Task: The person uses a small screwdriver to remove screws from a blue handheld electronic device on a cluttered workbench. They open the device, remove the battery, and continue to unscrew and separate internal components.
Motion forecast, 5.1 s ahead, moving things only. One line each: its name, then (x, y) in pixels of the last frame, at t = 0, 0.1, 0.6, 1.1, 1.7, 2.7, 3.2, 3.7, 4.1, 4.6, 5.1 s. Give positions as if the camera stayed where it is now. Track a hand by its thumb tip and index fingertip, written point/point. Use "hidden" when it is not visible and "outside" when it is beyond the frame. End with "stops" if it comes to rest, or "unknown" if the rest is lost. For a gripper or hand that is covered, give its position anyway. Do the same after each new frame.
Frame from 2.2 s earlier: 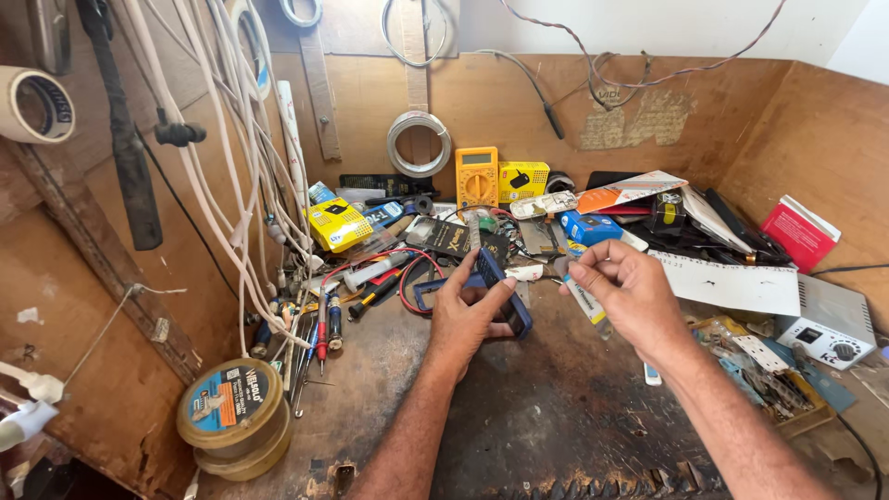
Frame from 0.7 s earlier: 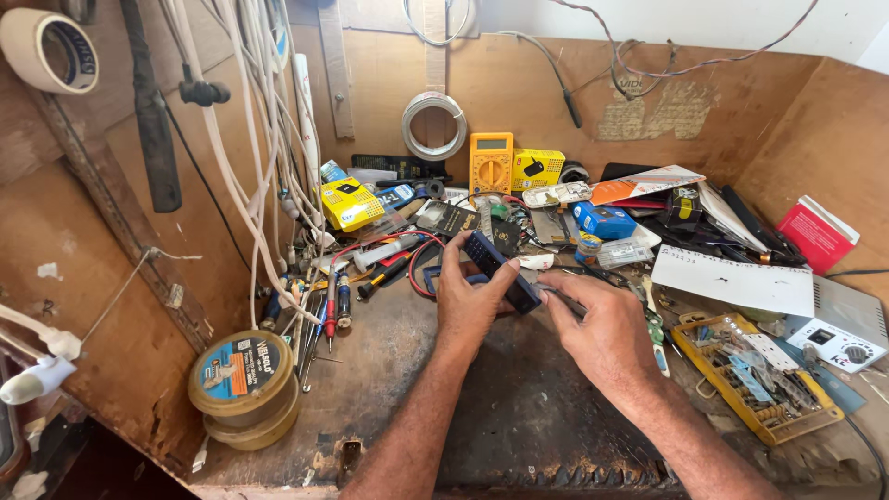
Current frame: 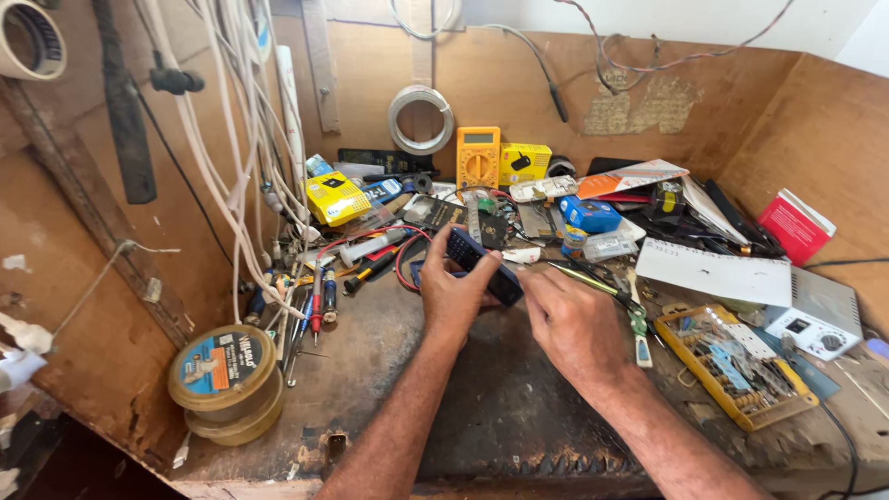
flat metal pry tool: (534, 287) (533, 287) (531, 291) hidden hidden (535, 288) (533, 290) (523, 251) stops
blue phone front cover with keypad: (482, 265) (481, 265) (479, 265) (476, 266) (479, 268) (495, 264) stops
blue phone rear housing frame: (490, 262) (489, 262) (487, 264) (486, 265) (487, 265) (503, 260) (503, 260) (511, 264) (511, 264) (508, 260) (514, 270)
left hand: (496, 256)/(465, 225) (495, 256)/(463, 225) (482, 241)/(464, 223) (484, 242)/(468, 228) (474, 239)/(469, 229) (536, 303)/(477, 220) (533, 304)/(480, 220) (536, 299)/(480, 219) (536, 295)/(481, 223) (538, 290)/(479, 224) (520, 280)/(484, 223)
right hand: (526, 292)/(522, 276) (527, 287)/(523, 271) (517, 286)/(517, 270) (513, 288)/(508, 274) (510, 278)/(508, 270) (527, 280)/(527, 275) (525, 277)/(527, 275) (525, 262)/(521, 243) (522, 261)/(521, 244) (516, 256)/(515, 242) (517, 255)/(519, 241)

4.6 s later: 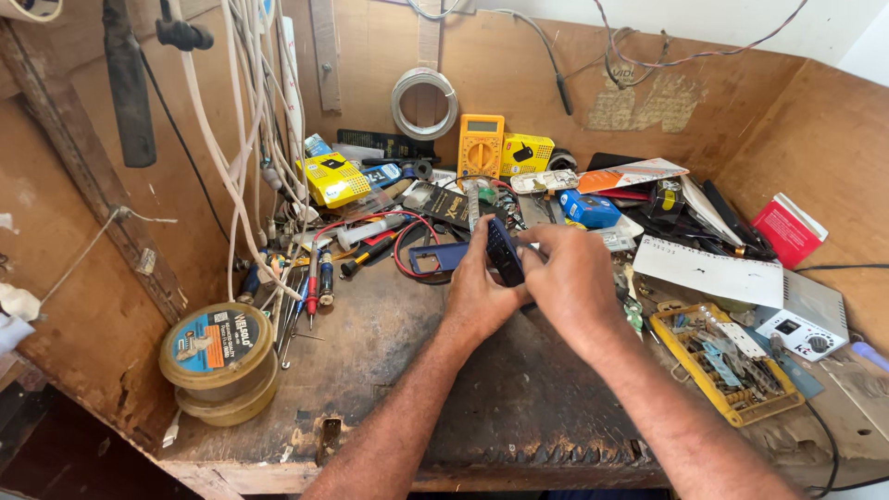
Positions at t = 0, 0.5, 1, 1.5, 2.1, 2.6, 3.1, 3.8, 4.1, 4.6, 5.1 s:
flat metal pry tool: (528, 246) (531, 244) (528, 230) (550, 284) hidden hidden hidden hidden (583, 292) stops
blue phone front cover with keypad: (501, 254) (504, 256) (506, 263) (510, 261) (508, 259) (483, 262) (443, 254) (432, 264) stops
blue phone rear housing frame: (511, 251) (517, 262) (518, 265) (522, 261) (528, 266) (540, 277) (543, 294) (564, 285) (532, 285) stops
phone circuit board with screen: hidden hidden hidden hidden (520, 261) (535, 268) (538, 288) (553, 285) (531, 285) stops
left hand: (541, 283)/(483, 214) (524, 272)/(488, 213) (516, 258)/(487, 213) (522, 258)/(486, 222) (509, 258)/(493, 225) (476, 244)/(468, 221) (460, 241)/(403, 201) (554, 317)/(550, 257) (535, 294)/(524, 254) (527, 299)/(524, 258) (523, 298)/(522, 256)
right hand: (522, 247)/(521, 233) (522, 247)/(524, 233) (527, 232)/(530, 223) (552, 273)/(561, 261) (548, 272)/(542, 261) (569, 269)/(558, 257) (590, 260)/(564, 265) (615, 257)/(588, 256) (574, 274)/(579, 253) (534, 292)/(554, 253) (543, 288)/(562, 259)

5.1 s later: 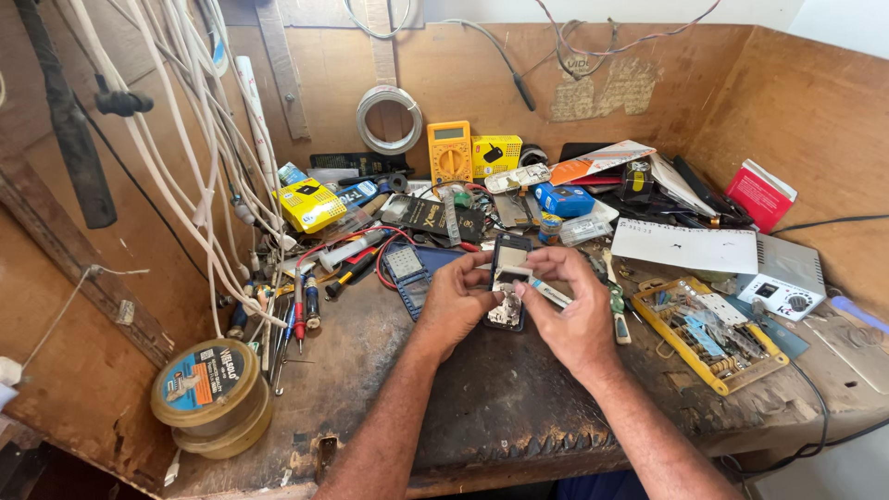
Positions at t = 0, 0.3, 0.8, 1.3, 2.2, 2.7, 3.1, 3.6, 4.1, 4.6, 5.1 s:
flat metal pry tool: (551, 294) (551, 294) hidden hidden hidden (549, 296) (540, 289) (539, 289) (535, 283) (529, 285) (525, 287)
blue phone rear housing frame: (508, 283) (502, 275) (503, 273) (501, 272) (507, 279) (484, 266) (485, 265) (484, 266) (489, 267) (495, 268) (485, 273)
phone circuit board with screen: (507, 290) (502, 281) (503, 279) (501, 278) (507, 282) (484, 270) (485, 267) (484, 268) (489, 269) (495, 270) (485, 276)
left hand: (502, 299)/(497, 257) (493, 293)/(489, 245) (494, 292)/(493, 243) (489, 294)/(487, 244) (492, 296)/(499, 248) (481, 283)/(476, 243) (476, 285)/(465, 242) (476, 289)/(464, 242) (478, 287)/(466, 242) (485, 287)/(474, 245) (485, 280)/(473, 246)
right hand: (517, 288)/(530, 257) (552, 274)/(536, 258) (538, 273)/(530, 276) (497, 315)/(504, 278) (536, 270)/(545, 270) (525, 287)/(534, 288) (530, 293)/(553, 287) (530, 294)/(558, 288) (529, 283)/(531, 274) (524, 282)/(523, 276) (518, 286)/(521, 278)

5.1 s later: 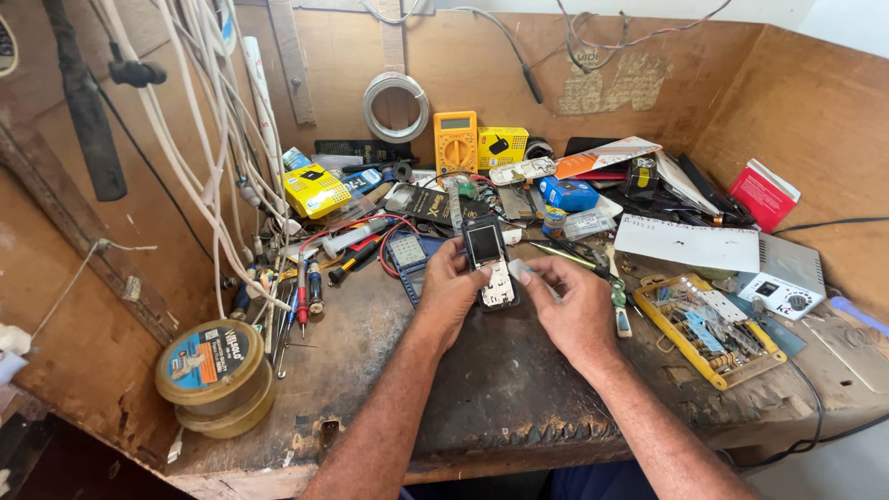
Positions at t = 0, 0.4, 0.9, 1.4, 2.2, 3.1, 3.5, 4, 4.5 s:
flat metal pry tool: (532, 278) (543, 248) (533, 250) (530, 258) (527, 265) (556, 265) (553, 269) (548, 267) (544, 270)
blue phone rear housing frame: (490, 264) (502, 268) (502, 270) (504, 273) (503, 278) (509, 287) stops
phone circuit board with screen: (490, 267) (502, 271) (502, 272) (504, 276) (499, 279) (508, 288) stops
left hand: (490, 271)/(479, 237) (500, 275)/(485, 239) (499, 277)/(487, 240) (500, 279)/(493, 242) (508, 285)/(512, 252) (508, 290)/(505, 239) stops
right hand: (524, 277)/(527, 270) (538, 246)/(541, 235) (524, 245)/(529, 233) (525, 259)/(525, 256) (522, 271)/(522, 262) (541, 267)/(549, 258) (534, 274)/(545, 249) (524, 277)/(537, 243) (518, 281)/(534, 246)

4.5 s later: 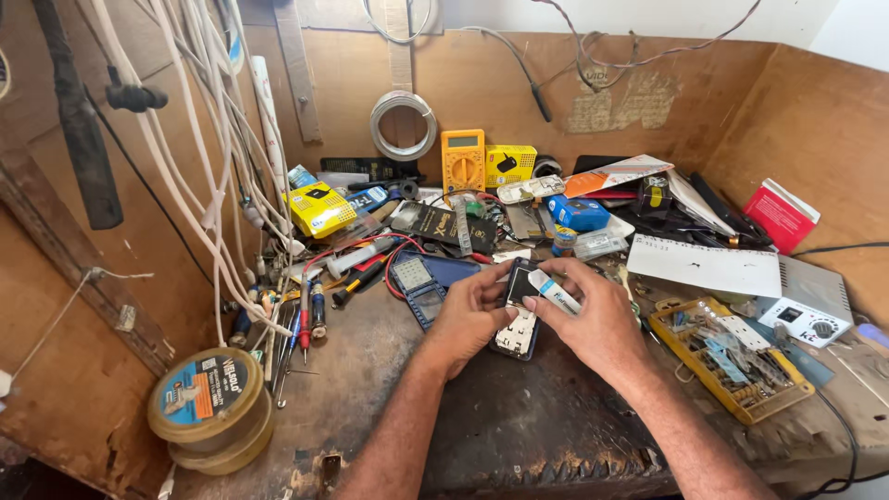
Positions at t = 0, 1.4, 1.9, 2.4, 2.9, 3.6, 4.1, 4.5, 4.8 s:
flat metal pry tool: (556, 293) (575, 298) (552, 283) (575, 274) (569, 299) (581, 312) (555, 320) (548, 323) (535, 316)
blue phone rear housing frame: (520, 310) (519, 301) (523, 305) (526, 300) (525, 301) (507, 288) (502, 284) stops
phone circuit board with screen: (518, 312) (519, 307) (521, 311) (524, 317) (523, 319) (507, 307) (506, 304) (506, 307) (496, 309)
left hand: (517, 312)/(519, 263) (507, 297)/(506, 261) (517, 320)/(514, 260) (517, 318)/(520, 260) (518, 319)/(520, 262) (498, 297)/(495, 258) (488, 281)/(490, 259) (487, 284)/(492, 261) (469, 267)/(487, 252)
right hand: (528, 304)/(545, 268) (550, 317)/(553, 304) (524, 304)/(538, 257) (545, 280)/(558, 274) (540, 312)/(550, 298) (581, 295)/(563, 296) (544, 315)/(549, 305) (537, 322)/(540, 310) (530, 316)/(529, 311)

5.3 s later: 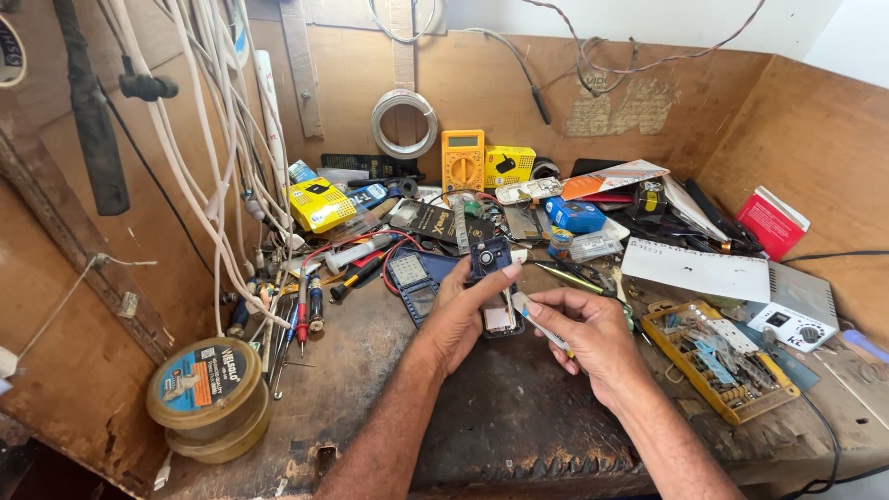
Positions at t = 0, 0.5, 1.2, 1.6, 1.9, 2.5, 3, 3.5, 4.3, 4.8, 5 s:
flat metal pry tool: (543, 326) (526, 323) (527, 326) (544, 302) (566, 299) (589, 305) (599, 307) (603, 305) (586, 311) (573, 319) (556, 308)
blue phone rear housing frame: (496, 282) (489, 281) (491, 283) (502, 277) (508, 280) (532, 282) (538, 283) (534, 301) (528, 309) stops
phone circuit board with screen: (497, 311) (490, 312) (485, 309) (486, 302) (485, 303) (494, 298) (488, 296) (482, 288) (481, 292) (487, 300) (482, 281)
left hand: (508, 274)/(507, 257) (505, 290)/(496, 261) (504, 291)/(491, 257) (497, 285)/(487, 255) (501, 288)/(488, 259) (483, 260)/(473, 249) (491, 293)/(483, 256) (483, 287)/(476, 253) (469, 283)/(465, 247) (476, 286)/(480, 263) (490, 308)/(491, 278)
right hand: (533, 308)/(527, 304) (522, 318)/(522, 306) (520, 320)/(517, 315) (529, 308)/(536, 312) (538, 308)/(542, 315) (562, 304)/(563, 311) (572, 302)/(575, 307) (579, 304)/(583, 308) (569, 319)/(576, 311) (558, 316)/(568, 319) (525, 318)/(557, 295)

